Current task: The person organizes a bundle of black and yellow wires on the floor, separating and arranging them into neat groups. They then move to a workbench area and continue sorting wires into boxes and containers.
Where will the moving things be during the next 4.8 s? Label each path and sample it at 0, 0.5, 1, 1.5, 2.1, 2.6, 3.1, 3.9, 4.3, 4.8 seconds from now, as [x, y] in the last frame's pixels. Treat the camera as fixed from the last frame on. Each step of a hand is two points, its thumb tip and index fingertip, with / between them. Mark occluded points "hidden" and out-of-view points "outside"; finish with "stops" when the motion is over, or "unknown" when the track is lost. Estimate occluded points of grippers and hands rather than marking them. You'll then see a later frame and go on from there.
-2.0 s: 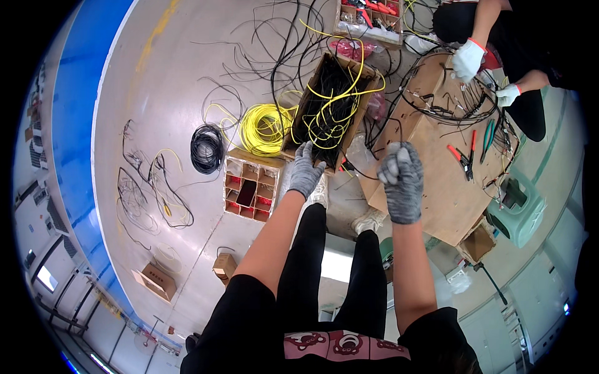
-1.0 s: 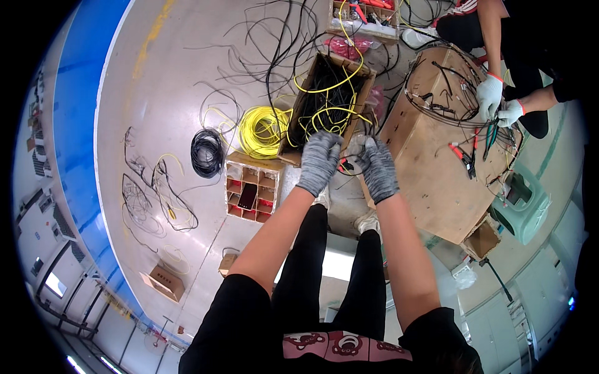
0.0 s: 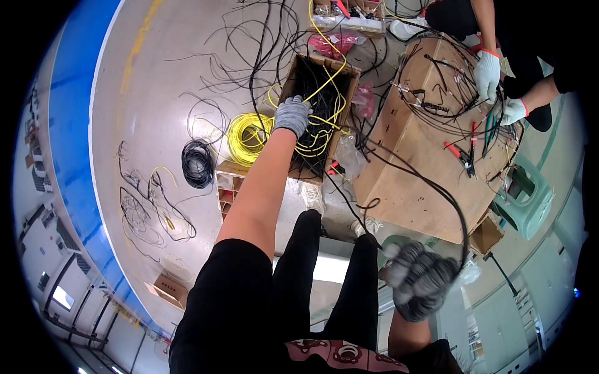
long black cable: [454, 215] [489, 280] [521, 343] hidden [461, 344] [396, 332] [369, 277] [379, 292] [377, 242] hidden
left hand: [308, 111]/[305, 107] [302, 119]/[298, 104] [303, 121]/[290, 105] [341, 221]/[342, 189] [339, 271]/[344, 260] [338, 295]/[342, 289] [359, 293]/[363, 279] [293, 262]/[293, 249] [298, 269]/[296, 257] [216, 139]/[214, 130]
right hand: [418, 278]/[404, 277] [481, 303]/[462, 318] outside unknown

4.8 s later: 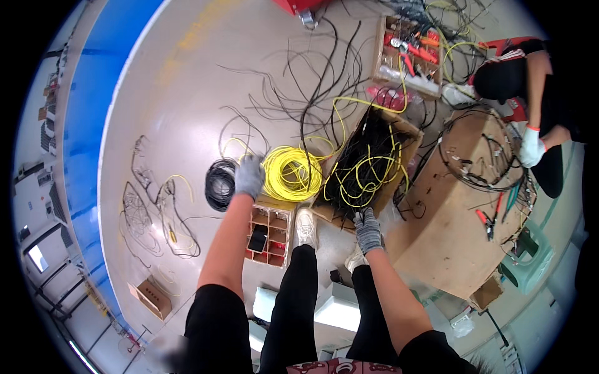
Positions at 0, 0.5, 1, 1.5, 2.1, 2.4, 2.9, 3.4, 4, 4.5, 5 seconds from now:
bundle of thin black wires: [295, 93] [287, 104] [285, 103] [262, 90] [232, 60] [244, 50] [230, 46] [251, 81] [268, 129] [276, 123] [276, 123]
left hand: [261, 169]/[261, 158] [285, 109]/[291, 96] [281, 108]/[281, 105] [248, 95]/[256, 90] [228, 60]/[224, 58] [238, 49]/[239, 45] [211, 48]/[224, 41] [240, 89]/[249, 80] [261, 133]/[263, 129] [327, 188]/[332, 177] [353, 166]/[356, 159]
right hand: [358, 214]/[361, 211] [351, 216]/[353, 217] [349, 214]/[351, 216] [340, 218]/[348, 205] [346, 220]/[354, 209] [348, 219]/[356, 209] [348, 235]/[360, 221] [350, 230]/[353, 223] [345, 219]/[358, 208] [335, 188]/[345, 183] [368, 204]/[366, 204]

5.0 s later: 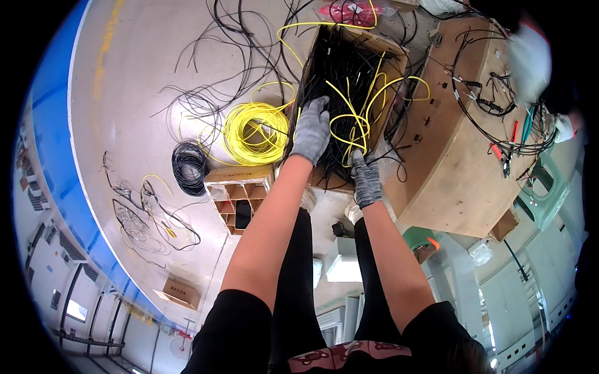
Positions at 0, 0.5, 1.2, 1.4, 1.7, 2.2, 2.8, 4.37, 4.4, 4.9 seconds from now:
loose yellow wire bunch: [360, 117] [368, 115] [365, 113] [357, 118] [351, 121] [350, 116] [339, 117] stops
black cable with white tip: hidden hidden hidden [326, 68] [293, 111] [271, 127] [305, 179] [398, 304] [400, 308] [374, 191]
left hand: [323, 109]/[326, 99] [341, 93]/[341, 96] [350, 100]/[340, 93] [332, 80]/[327, 77] [317, 118]/[310, 116] [279, 135]/[289, 129] [316, 190]/[315, 183] [382, 217]/[383, 200] [385, 220]/[385, 204] [383, 218]/[378, 209]
right hand: [355, 152]/[353, 151] [356, 151]/[355, 154] [347, 157]/[348, 154] [344, 158]/[344, 153] [344, 155]/[345, 148] [339, 157]/[341, 150] [318, 102]/[321, 101] unknown

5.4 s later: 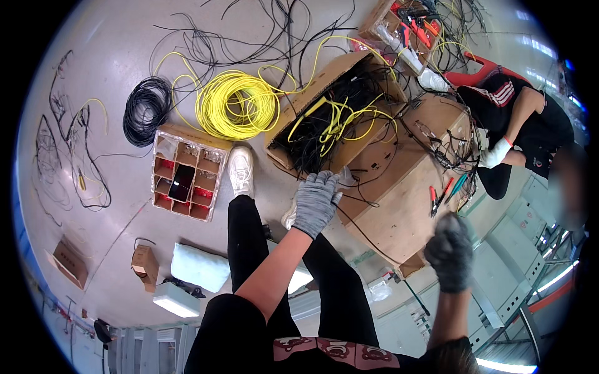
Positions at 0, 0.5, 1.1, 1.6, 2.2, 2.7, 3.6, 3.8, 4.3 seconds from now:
black cable with white tip: [384, 252] [461, 331] hidden outside outside hidden hidden hidden hidden
black cable with white label: hidden hidden hidden hidden hidden [389, 104] [469, 226] [472, 257] [479, 321]
left hand: [339, 193]/[335, 176] [331, 215]/[330, 201] outside/[528, 300] outside/[284, 13] unknown
right hand: [453, 225]/[446, 223] [520, 328]/[509, 324] unknown

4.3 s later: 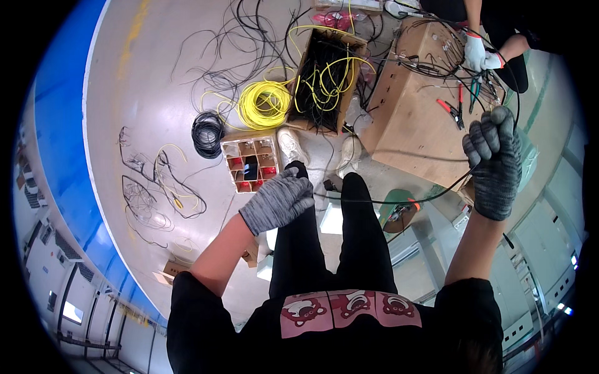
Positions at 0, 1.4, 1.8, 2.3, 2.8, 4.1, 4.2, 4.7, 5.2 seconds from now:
black cable with white label: [431, 196] [324, 172] [327, 148] [307, 150] [299, 192] [157, 54] [157, 53] [155, 98] [236, 55]
left hand: [310, 203]/[307, 191] [231, 207]/[227, 208] [231, 223]/[228, 221] [251, 208]/[252, 193] [265, 82]/[244, 56] [121, 130]/[122, 120] [118, 133]/[118, 121] [79, 169]/[75, 146] [94, 188]/[97, 163]
right hand: [512, 119]/[494, 115] [446, 104]/[425, 102] [439, 103]/[420, 98] [432, 108]/[416, 107] [377, 101]/[352, 116] unknown

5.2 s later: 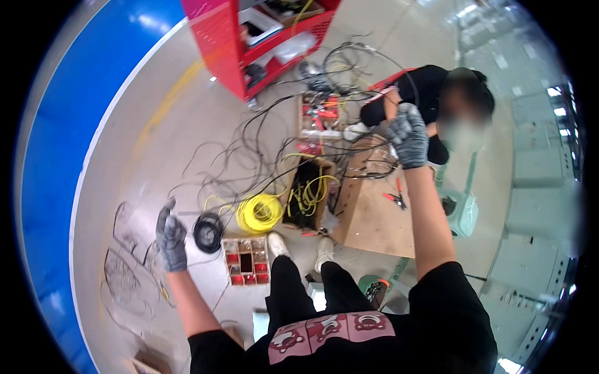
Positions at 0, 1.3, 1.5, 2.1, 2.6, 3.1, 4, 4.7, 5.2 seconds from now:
black cable with white label: [299, 168] [414, 23] [355, 55] [324, 102] [304, 177] [248, 162] hidden hidden hidden
thin black wire: hidden hidden hidden hidden hidden hidden [285, 235] [283, 225] [309, 256]
left hand: [171, 215]/[172, 200] [266, 149]/[227, 95] [372, 145]/[356, 126] [208, 207]/[210, 205] [191, 263]/[189, 261] [156, 197]/[154, 190] [290, 239]/[290, 237] [289, 235]/[292, 235] [295, 238]/[297, 238]

